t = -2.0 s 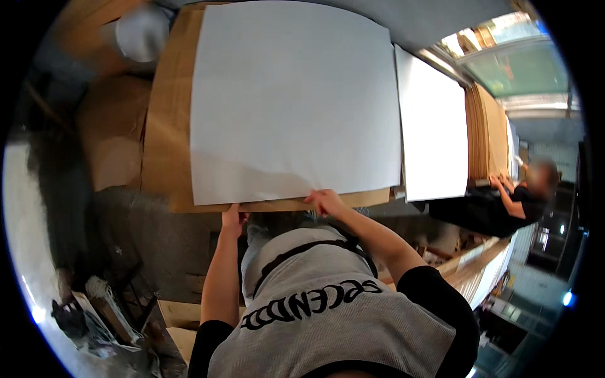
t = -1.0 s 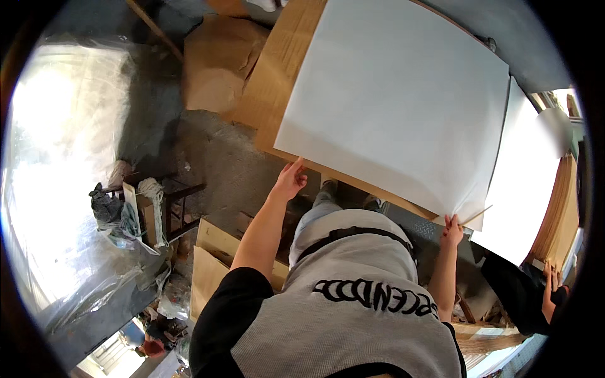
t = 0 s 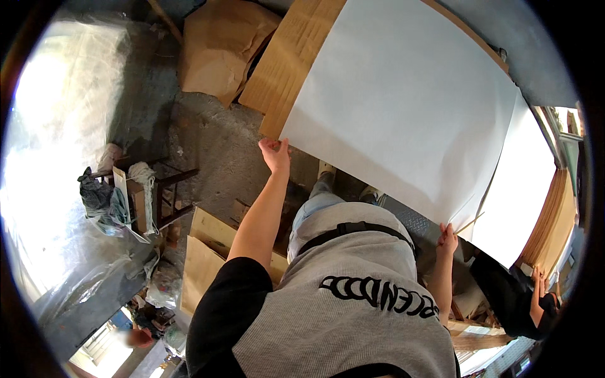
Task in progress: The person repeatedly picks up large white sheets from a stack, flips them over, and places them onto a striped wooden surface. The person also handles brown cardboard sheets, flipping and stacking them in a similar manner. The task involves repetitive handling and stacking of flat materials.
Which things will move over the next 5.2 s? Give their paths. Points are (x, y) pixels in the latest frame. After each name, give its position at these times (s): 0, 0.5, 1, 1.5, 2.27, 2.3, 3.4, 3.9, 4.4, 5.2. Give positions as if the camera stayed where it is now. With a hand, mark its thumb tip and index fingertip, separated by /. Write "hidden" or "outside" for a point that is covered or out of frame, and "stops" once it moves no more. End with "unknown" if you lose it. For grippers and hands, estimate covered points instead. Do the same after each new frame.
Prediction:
thin wooden stick: (468, 224) (467, 223) (465, 228) (444, 214) (454, 210) (456, 210) outside hidden hidden (342, 329)
large white sheet: (402, 113) (402, 107) (405, 112) (407, 113) (430, 119) (433, 119) (532, 336) outside outside (374, 365)
bunch of brown sheets: (298, 66) (301, 63) (299, 66) (309, 40) (356, 43) (360, 44) (526, 326) hidden outside (409, 369)
left hand: (285, 139)/(275, 140) (283, 138)/(282, 142) (282, 138)/(276, 143) (314, 141)/(317, 147) (293, 131)/(297, 138) (292, 130)/(296, 137) unknown
right hand: (450, 225)/(449, 227) (451, 223)/(450, 226) (449, 225)/(445, 228) (429, 215)/(421, 216) (438, 216)/(429, 221) (440, 216)/(430, 220) (466, 371)/(462, 366) unknown

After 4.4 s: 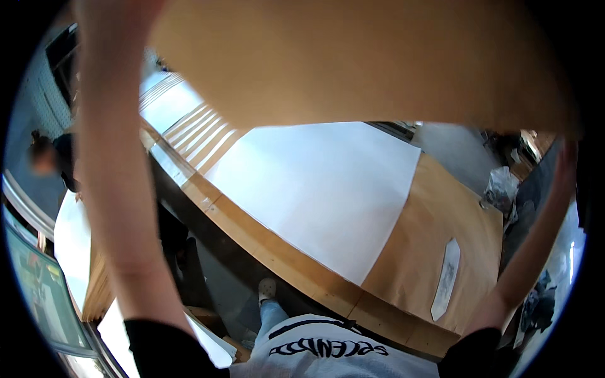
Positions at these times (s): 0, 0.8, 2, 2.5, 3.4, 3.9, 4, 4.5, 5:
thin wooden stick: hidden (374, 292) (373, 291) (375, 287) (371, 284) (374, 284) (373, 282) (372, 289) (349, 298)
large white sheet: (274, 158) (254, 149) (244, 157) (243, 157) (276, 170) (297, 184) (297, 183) (316, 184) (333, 202)
bunch of brown sheets: (350, 61) (241, 146) (243, 151) (240, 154) (228, 153) (235, 143) (237, 141) (240, 137) (242, 137)
right hand: (565, 147)/(568, 139) (360, 285)/(360, 284) (364, 285)/(361, 285) (364, 282)/(362, 281) (356, 280)/(354, 283) (351, 282)/(347, 287) (351, 282)/(345, 287) (351, 287)/(344, 291) (344, 300)/(338, 303)

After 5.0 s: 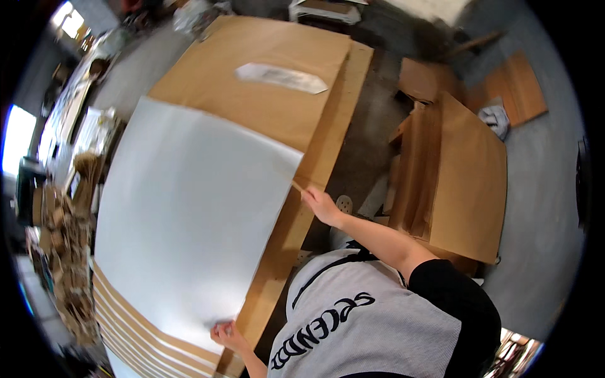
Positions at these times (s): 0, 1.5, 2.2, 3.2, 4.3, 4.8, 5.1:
thin wooden stick: (300, 188) (474, 140) (476, 144) (476, 149) (424, 240) (387, 296) (378, 293)
large white sheet: (189, 217) hidden hidden (408, 299) stops
large white sheet: (374, 360) (374, 360) (374, 360) (374, 360) (374, 360) (374, 360) (419, 320)
bunch of brown sheets: (468, 180) (468, 180) (470, 175) (468, 177) (455, 190) (447, 192) (447, 195)
left hand: (232, 323)/(228, 326) (424, 91)/(425, 93) (456, 113)/(455, 114) (448, 107)/(440, 115) (434, 128)/(428, 130) (429, 122)/(423, 123) (431, 118)/(425, 119)
right hand: (303, 195)/(305, 199) (474, 147)/(474, 145) (475, 149)/(475, 148) (474, 153)/(474, 155) (421, 226)/(416, 223) (387, 281)/(384, 278) (374, 283)/(371, 284)

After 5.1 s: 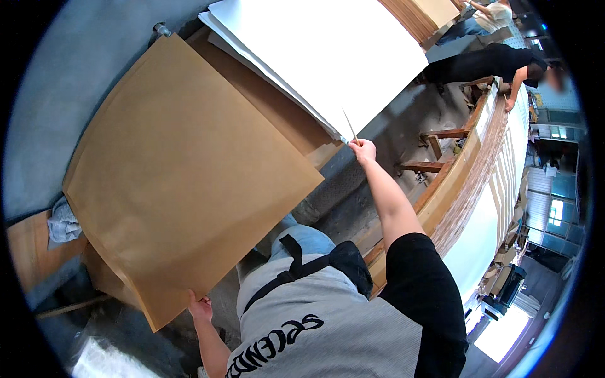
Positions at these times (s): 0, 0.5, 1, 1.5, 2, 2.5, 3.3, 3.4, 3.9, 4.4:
thin wooden stick: (352, 129) (363, 126) (269, 173) (146, 244) (165, 280) (311, 152) (319, 132) (322, 134) (337, 145) (328, 149)
large white sheet: (326, 52) (324, 52) (310, 38) (197, 185) (145, 201) (170, 188) (174, 188) (175, 188) (186, 193) (178, 196)
bunch of brown sheets: (189, 178) (188, 179) (173, 182) (125, 220) (136, 268) (131, 277) (143, 274) (145, 275) (145, 267) (123, 269)
left hand: (189, 290)/(196, 289) (187, 290)/(194, 290) (198, 288)/(205, 286) (207, 273)/(213, 268) (208, 274)/(216, 268) (207, 278)/(216, 276) (198, 296)/(201, 291) (196, 296)/(199, 291) (194, 295)/(196, 290) (192, 299)/(196, 300)
right hand: (350, 144)/(352, 144) (358, 136)/(357, 139) (355, 95)/(354, 107) (166, 264)/(173, 262) (182, 283)/(187, 283) (296, 168)/(291, 169) (310, 138)/(310, 143) (314, 142)/(314, 147) (331, 155)/(330, 159) (326, 163)/(328, 167)

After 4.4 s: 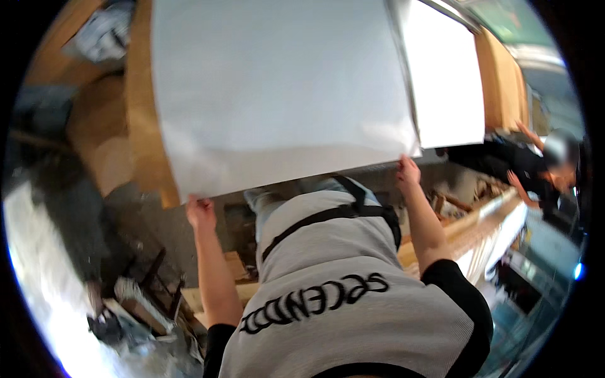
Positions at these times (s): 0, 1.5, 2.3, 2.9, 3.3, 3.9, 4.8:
thin wooden stick: (412, 147) (408, 158) (389, 156) (392, 150) (406, 140) (489, 313) (401, 342)
large white sheet: (279, 85) (288, 90) (293, 92) (299, 95) (346, 81) (508, 271) (443, 328)
bunch of brown sheets: (145, 109) (148, 101) (152, 92) (160, 84) (231, 10) (514, 255) (499, 345)
left hand: (191, 195)/(196, 197) (180, 197)/(186, 197) (180, 195)/(188, 197) (208, 182)/(216, 185) (158, 108)/(165, 106) unknown
right hand: (404, 155)/(402, 159) (392, 162)/(391, 165) (378, 163)/(373, 170) (377, 156)/(371, 168) (392, 151)/(386, 163) (482, 301)/(475, 296) outside

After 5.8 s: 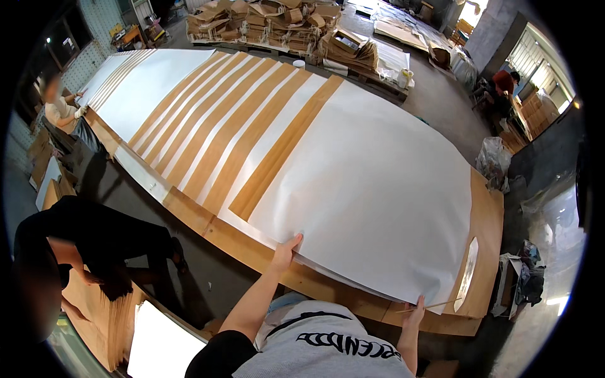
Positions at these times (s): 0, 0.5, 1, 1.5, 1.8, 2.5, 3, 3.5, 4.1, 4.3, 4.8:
thin wooden stick: (432, 305) (429, 303) (431, 303) (433, 302) (434, 303) (433, 305) (429, 304) (438, 303) (422, 306) (426, 308) (415, 312)
large white sheet: (369, 194) (362, 188) (358, 187) (349, 194) (352, 195) (351, 197) (370, 209) (380, 218) (383, 215) (388, 214) (391, 212)
bunch of brown sheets: (285, 146) (279, 150) (275, 154) (275, 154) (275, 152) (272, 153) (272, 151) (283, 149) (294, 151) (306, 151) (308, 160)
left hand: (298, 235)/(302, 232) (297, 242)/(297, 236) (282, 240)/(284, 236) (246, 225)/(250, 232) (245, 224)/(248, 232) (246, 224)/(243, 230) (300, 260)/(304, 253) (297, 258)/(300, 253) (292, 257)/(295, 252) (288, 256)/(291, 252) (304, 254)/(308, 250)
right hand: (425, 296)/(421, 293) (424, 294)/(419, 292) (424, 294)/(419, 292) (426, 293)/(421, 292) (428, 294)/(422, 291) (425, 296)/(421, 292) (420, 295)/(417, 292) (423, 300)/(417, 303) (416, 302)/(410, 305) (416, 303)/(409, 305) (410, 318)/(406, 319)

